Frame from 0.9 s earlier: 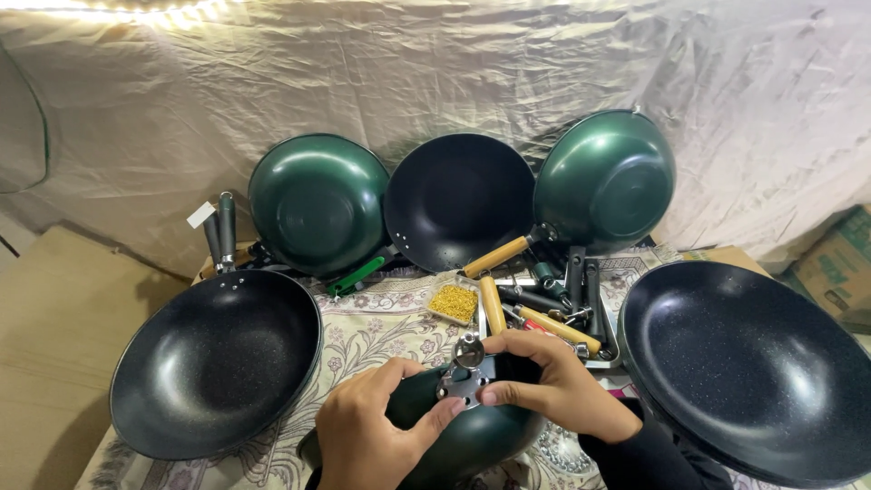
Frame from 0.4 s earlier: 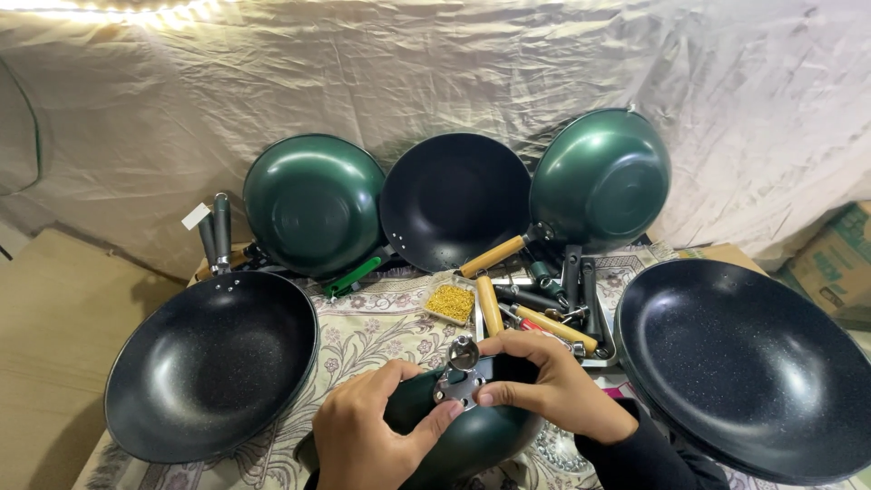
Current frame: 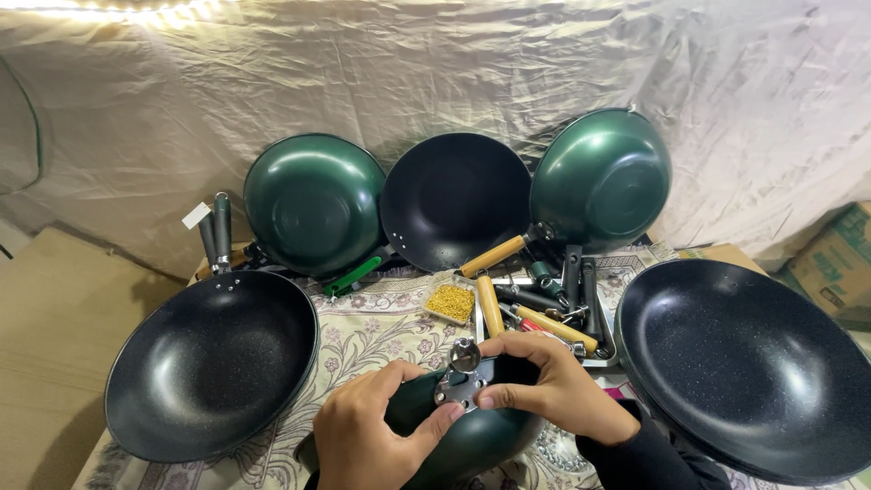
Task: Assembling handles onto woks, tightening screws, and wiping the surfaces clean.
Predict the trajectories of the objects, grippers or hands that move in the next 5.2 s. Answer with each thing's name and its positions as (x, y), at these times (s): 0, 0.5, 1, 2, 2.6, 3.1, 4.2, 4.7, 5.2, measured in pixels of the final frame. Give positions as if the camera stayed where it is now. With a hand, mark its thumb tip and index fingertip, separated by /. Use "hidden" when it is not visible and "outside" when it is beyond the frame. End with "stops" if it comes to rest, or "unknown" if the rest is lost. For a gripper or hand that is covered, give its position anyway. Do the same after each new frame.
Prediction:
left hand: (457, 403)/(425, 388) (457, 405)/(425, 390) (457, 405)/(429, 391) (459, 406)/(429, 392) (462, 410)/(431, 394) (460, 413)/(433, 396) (462, 397)/(443, 382) (457, 403)/(439, 393) (452, 401)/(432, 397)
right hand: (479, 399)/(471, 358) (482, 404)/(475, 355) (482, 404)/(477, 357) (480, 408)/(479, 359) (472, 395)/(487, 368) (469, 396)/(495, 382) (469, 394)/(505, 381) (476, 389)/(480, 382) (493, 372)/(484, 358)

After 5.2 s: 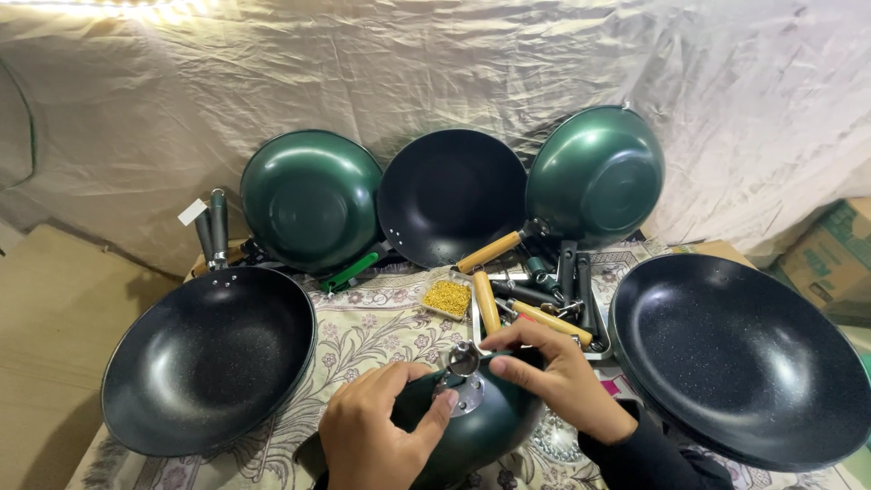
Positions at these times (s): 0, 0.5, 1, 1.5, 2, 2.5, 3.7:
dark green wok: (431, 425) (425, 412) (426, 410) (426, 412) (428, 414) (432, 417) (433, 402)
silver metal handle bracket: (461, 378) (439, 357) (440, 353) (442, 355) (445, 357) (458, 364) (460, 360)
left hand: (449, 391)/(430, 387) (428, 375)/(406, 363) (430, 372)/(406, 360) (431, 372)/(411, 360) (435, 374)/(415, 363) (446, 379)/(425, 366) (449, 374)/(430, 362)
right hand: (490, 362)/(481, 349) (551, 340)/(542, 334) (559, 405)/(548, 408) (557, 411)/(561, 418) (564, 415)/(565, 411) (550, 331)/(548, 327) (451, 361)/(450, 360)

